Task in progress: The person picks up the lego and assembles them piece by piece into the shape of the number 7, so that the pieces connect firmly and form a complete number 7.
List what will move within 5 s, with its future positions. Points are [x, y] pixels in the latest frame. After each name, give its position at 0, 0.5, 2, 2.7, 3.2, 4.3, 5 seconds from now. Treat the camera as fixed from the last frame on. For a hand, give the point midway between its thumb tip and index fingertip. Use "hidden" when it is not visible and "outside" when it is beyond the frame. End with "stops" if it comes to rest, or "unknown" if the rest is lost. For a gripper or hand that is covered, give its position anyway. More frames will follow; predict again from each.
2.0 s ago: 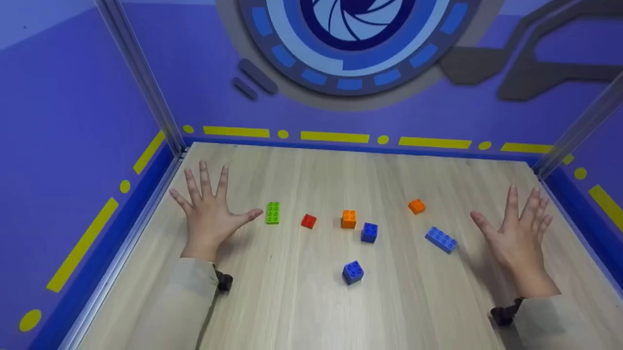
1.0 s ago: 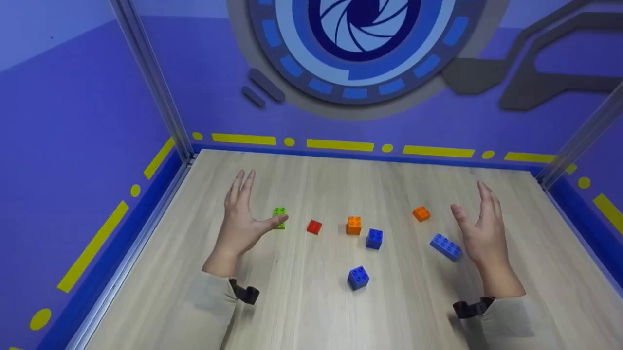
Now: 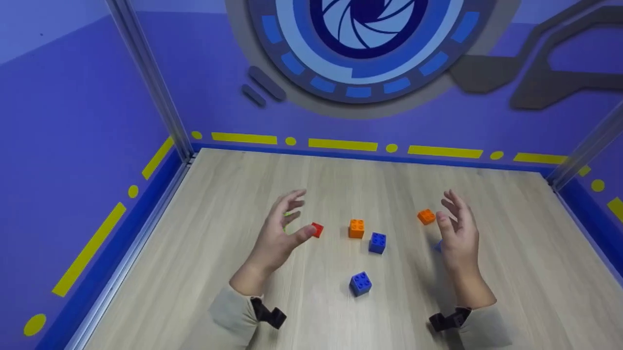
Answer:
blue square brick: [377, 243] [377, 243] [376, 244] [375, 246] [373, 247] [363, 271] [363, 272]
left hand: [314, 211] [339, 239] [363, 286] [363, 284] stops
right hand: [447, 205] [424, 214] [385, 244] [384, 247] [381, 249] [376, 272] [374, 276]

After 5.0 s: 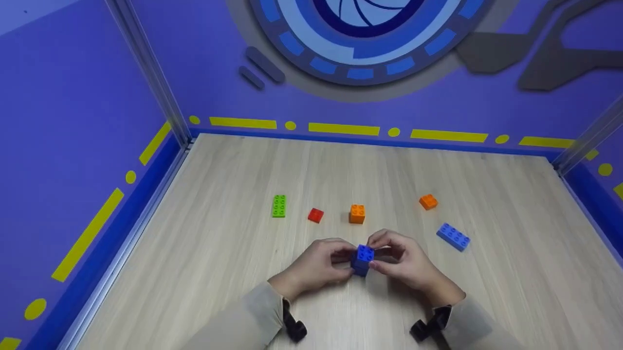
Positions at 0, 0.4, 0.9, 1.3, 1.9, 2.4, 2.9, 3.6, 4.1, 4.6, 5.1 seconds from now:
right hand: [375, 260] [373, 260] [374, 260] [374, 260] [374, 261] [373, 259] [374, 212] [367, 214] stops

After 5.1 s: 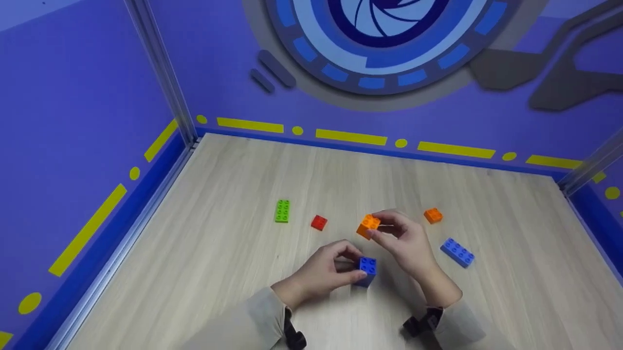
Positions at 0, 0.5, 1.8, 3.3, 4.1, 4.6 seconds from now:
tall orange square brick: [368, 227] [375, 246] [371, 261] stops
right hand: [373, 228] [381, 247] [374, 262] stops

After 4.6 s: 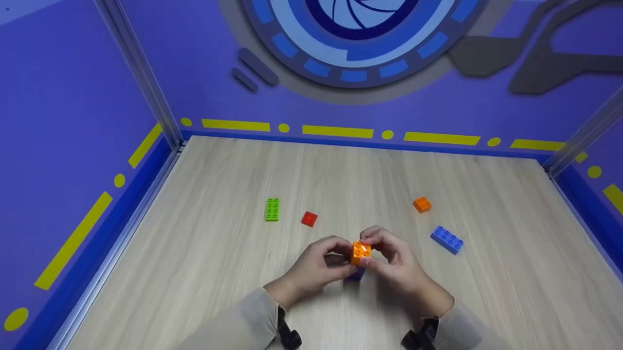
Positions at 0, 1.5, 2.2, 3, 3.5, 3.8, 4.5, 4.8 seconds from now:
flat green rectangular brick: [272, 209] [272, 209] [272, 209] [272, 207] [271, 204] [276, 199] [307, 201] [318, 209]
left hand: [361, 263] [348, 250] [281, 194] [277, 209] [275, 210] [280, 206] [313, 207] [324, 213]

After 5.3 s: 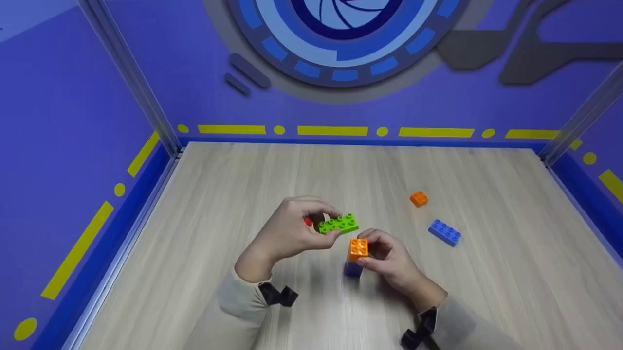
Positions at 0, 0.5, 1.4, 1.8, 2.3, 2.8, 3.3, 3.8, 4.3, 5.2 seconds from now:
flat green rectangular brick: [339, 225] [349, 235] [351, 244] stops
left hand: [344, 229] [354, 240] [355, 251] [354, 250] [353, 251] [354, 251] [354, 252] [353, 246] [322, 208] [312, 219]

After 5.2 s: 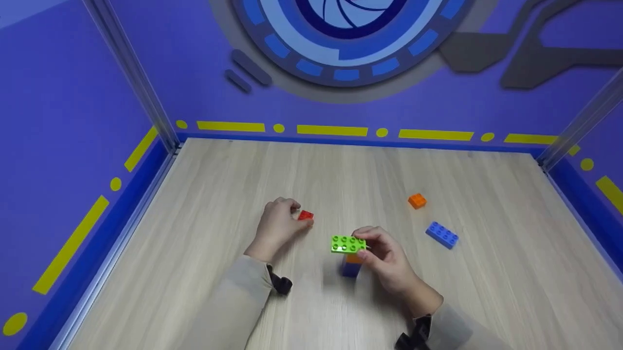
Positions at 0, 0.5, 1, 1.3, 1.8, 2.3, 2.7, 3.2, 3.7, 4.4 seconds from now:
blue square brick: [349, 272] [349, 272] [352, 264] [359, 254] stops
blue square brick: [350, 266] [351, 267] [354, 258] [362, 248] stops
tall orange square brick: [353, 259] [354, 258] [357, 250] [365, 240] [366, 235] stops
flat green rectangular brick: [349, 244] [348, 244] [354, 237] [361, 227] stops
small red square brick: [306, 216] [306, 215] [313, 207] [324, 210] [335, 218] stops
left hand: [310, 218] [310, 221] [316, 214] [328, 217] [342, 225] [349, 228] stops
right hand: [359, 249] [359, 249] [363, 242] [371, 231] [374, 224] [374, 224] [374, 224] [382, 219] [448, 213] [445, 238]

